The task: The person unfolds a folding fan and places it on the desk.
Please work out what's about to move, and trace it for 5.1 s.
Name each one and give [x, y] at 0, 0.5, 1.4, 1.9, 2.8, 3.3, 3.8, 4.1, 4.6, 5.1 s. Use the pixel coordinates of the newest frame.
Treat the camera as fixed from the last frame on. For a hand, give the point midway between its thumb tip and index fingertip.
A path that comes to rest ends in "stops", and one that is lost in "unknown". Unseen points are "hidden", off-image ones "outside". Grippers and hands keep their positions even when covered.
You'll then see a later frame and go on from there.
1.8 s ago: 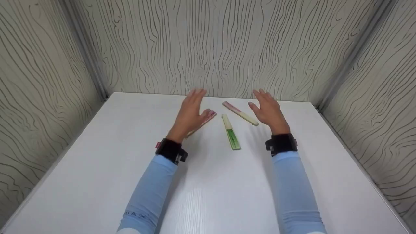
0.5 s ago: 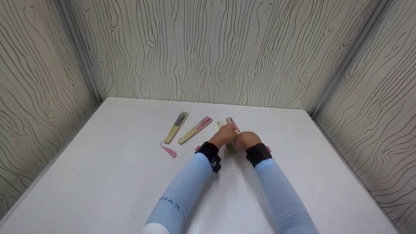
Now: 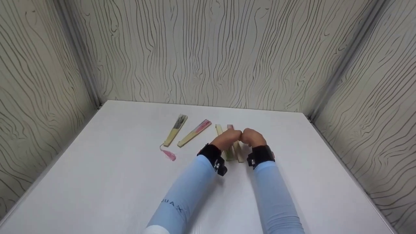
pink and white floral folding fan: [235, 143] [233, 140] [230, 120] [215, 122] [216, 116] [216, 115] [216, 114] [215, 114] [216, 111] [217, 110]
left hand: [245, 143] [244, 137] [232, 121] [221, 125] [219, 127] [217, 127] stops

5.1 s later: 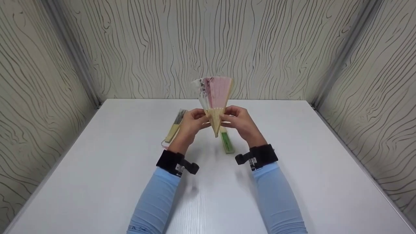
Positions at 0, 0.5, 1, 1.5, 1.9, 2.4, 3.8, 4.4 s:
pink and white floral folding fan: [216, 103] [216, 102] [214, 100] [215, 97] [213, 94] [213, 92] [214, 87] [216, 90]
left hand: [215, 120] [214, 119] [211, 119] [209, 116] [206, 114] stops
right hand: [225, 120] [225, 119] [227, 117] [229, 115] [231, 112] [233, 112] [239, 109] [243, 109]

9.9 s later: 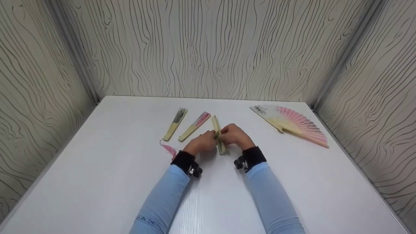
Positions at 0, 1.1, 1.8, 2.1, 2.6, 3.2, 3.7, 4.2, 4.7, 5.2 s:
green folding fan: [218, 135] [218, 124] [208, 116] [208, 111] [215, 110] [213, 107] [214, 105] stops
left hand: [222, 144] [222, 129] [216, 125] [217, 116] [222, 114] [219, 114] [219, 113] [219, 114] stops
right hand: [224, 141] [225, 126] [221, 122] [219, 120] [218, 123] [219, 117] stops

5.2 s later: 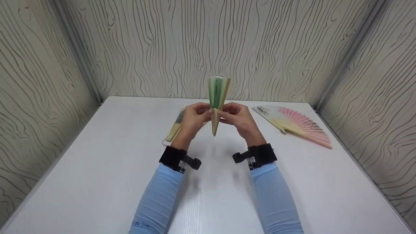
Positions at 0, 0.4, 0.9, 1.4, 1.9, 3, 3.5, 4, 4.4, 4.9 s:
green folding fan: [217, 104] [216, 103] [216, 101] [217, 99] [217, 97] [216, 93] [216, 91] [215, 89] [213, 83] [212, 81]
left hand: [218, 114] [216, 114] [214, 112] [212, 112] [210, 110] [206, 108] [205, 106] [202, 106] [199, 105] [195, 107]
right hand: [222, 117] [222, 116] [226, 114] [228, 113] [230, 111] [234, 108] [236, 108] [238, 108] stops

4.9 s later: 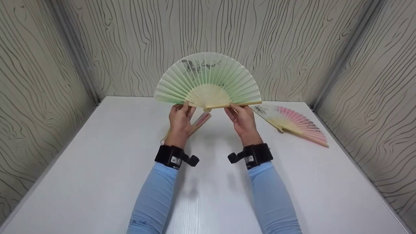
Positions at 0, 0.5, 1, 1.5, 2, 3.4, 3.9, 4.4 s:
green folding fan: [208, 80] [202, 80] [209, 89] [225, 105] [238, 117] [238, 122] stops
left hand: [191, 105] [186, 106] [193, 107] [210, 112] [223, 121] [219, 127] [221, 123] [204, 104]
right hand: [236, 106] [244, 106] [256, 122] [271, 138] [279, 149] [275, 158] [274, 146] [268, 119]

